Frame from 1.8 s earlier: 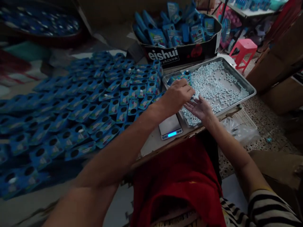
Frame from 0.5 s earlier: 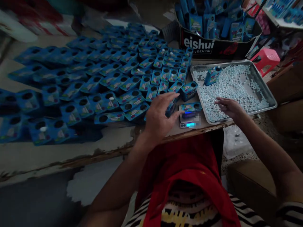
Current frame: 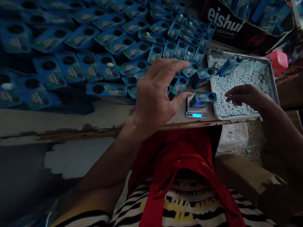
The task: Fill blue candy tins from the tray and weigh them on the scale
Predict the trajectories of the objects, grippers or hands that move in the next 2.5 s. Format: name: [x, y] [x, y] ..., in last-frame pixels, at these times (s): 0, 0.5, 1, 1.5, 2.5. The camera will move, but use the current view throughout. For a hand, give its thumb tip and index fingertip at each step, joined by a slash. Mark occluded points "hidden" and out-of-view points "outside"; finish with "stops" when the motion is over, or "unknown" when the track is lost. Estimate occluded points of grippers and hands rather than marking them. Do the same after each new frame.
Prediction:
blue candy tin: [204, 99] [204, 99] [208, 96] [219, 96] [51, 13]
left hand: [193, 90]/[193, 66] [199, 100]/[204, 79] [206, 98]/[208, 91] [214, 97]/[221, 97] [79, 34]/outside
right hand: [225, 99]/[225, 98] [214, 92]/[221, 92] [224, 88]/[226, 85] [223, 96]/[225, 93] [217, 83]/[214, 76]

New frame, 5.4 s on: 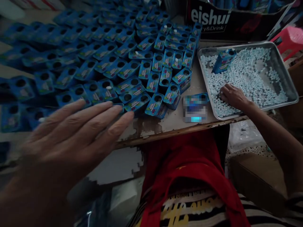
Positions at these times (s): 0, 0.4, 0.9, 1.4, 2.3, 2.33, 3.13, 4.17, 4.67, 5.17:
blue candy tin: [196, 101] [196, 101] [203, 99] [213, 86] [197, 106] [197, 106] [197, 106] outside hidden hidden
blue candy tin: outside outside outside outside outside outside outside outside outside [166, 81]
left hand: [122, 128]/[127, 113] [178, 122]/[178, 102] [203, 100]/[201, 93] [210, 87]/[216, 79] [185, 109]/[184, 94] [184, 109]/[183, 94] [192, 103]/[192, 82] outside outside [178, 92]/[181, 71]
right hand: [221, 95]/[219, 92] [230, 88]/[233, 89] [220, 90]/[221, 89] [229, 83]/[226, 85] [231, 85]/[227, 79] [231, 86]/[227, 79] [213, 96]/[213, 94] unknown

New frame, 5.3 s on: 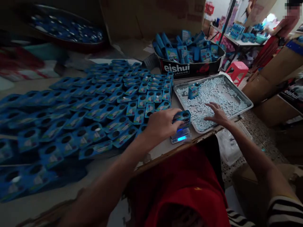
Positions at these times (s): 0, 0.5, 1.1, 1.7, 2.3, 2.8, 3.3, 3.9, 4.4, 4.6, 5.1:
blue candy tin: [182, 119] [179, 121] [179, 121] [181, 119] [199, 107] [182, 110] [178, 123] [178, 123] [178, 123] [180, 121] [191, 113]
left hand: [177, 122]/[180, 112] [168, 129]/[167, 118] [165, 124]/[163, 109] [175, 125]/[179, 115] [195, 108]/[200, 109] [184, 115]/[178, 107] [172, 125]/[167, 112] [158, 126]/[148, 114] [168, 126]/[160, 111] [177, 127]/[173, 113] [185, 115]/[193, 109]
right hand: [204, 117]/[206, 105] [198, 115]/[199, 115] [201, 110]/[206, 109] [196, 109]/[198, 105] [203, 103]/[200, 104] [199, 108]/[199, 105] [182, 116]/[183, 115] [202, 103]/[201, 101] [185, 111]/[192, 108] [188, 108]/[191, 106] [197, 102]/[196, 109]

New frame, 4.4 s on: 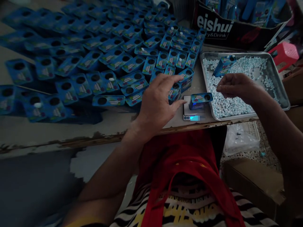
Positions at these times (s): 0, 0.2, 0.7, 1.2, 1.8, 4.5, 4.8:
blue candy tin: [201, 100] [201, 99] [216, 94] [210, 84] [207, 84] hidden hidden
left hand: [187, 100]/[184, 78] [194, 105]/[195, 87] [207, 94]/[218, 90] [210, 96]/[219, 94] [208, 95]/[217, 92] unknown
right hand: [211, 89]/[220, 88] [215, 87]/[220, 85] [226, 83]/[221, 91] [218, 93]/[220, 90] [213, 92]/[214, 87] [222, 100]/[235, 83] [221, 95]/[223, 91]

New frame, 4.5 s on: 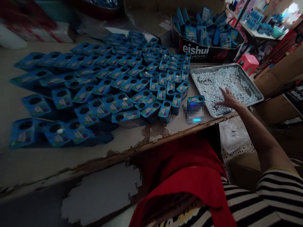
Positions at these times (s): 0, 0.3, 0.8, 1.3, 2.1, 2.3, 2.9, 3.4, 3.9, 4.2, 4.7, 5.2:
handful of small white candies: hidden hidden [221, 94] [209, 88] [218, 83] [224, 95] [217, 96] [205, 92] [227, 88] [227, 97] [222, 95] [214, 90]
right hand: [213, 102]/[220, 87] [212, 98]/[212, 95] [217, 93]/[219, 93] [203, 95]/[204, 94] [210, 79]/[214, 81] [219, 92]/[222, 89] [213, 93]/[215, 90] [198, 98]/[196, 95] [222, 86]/[223, 84] [223, 95]/[223, 90] [217, 92]/[218, 87] [209, 85]/[211, 89]

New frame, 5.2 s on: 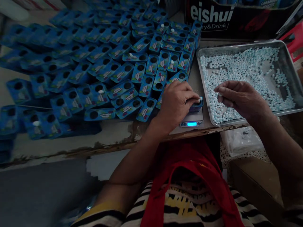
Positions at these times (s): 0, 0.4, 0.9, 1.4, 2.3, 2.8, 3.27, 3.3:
handful of small white candies: [220, 95] [201, 96] hidden hidden hidden hidden hidden hidden
left hand: [196, 98]/[199, 100] [185, 95]/[187, 97] [178, 99]/[177, 97] [187, 94]/[186, 95] [159, 98]/[157, 96] [162, 100]/[161, 97] stops
right hand: [212, 86]/[217, 91] [190, 89]/[203, 94] [196, 98]/[199, 102] [197, 93]/[201, 97] [193, 99]/[195, 101] [189, 105]/[192, 101] [230, 93]/[237, 88] [231, 96]/[238, 90]

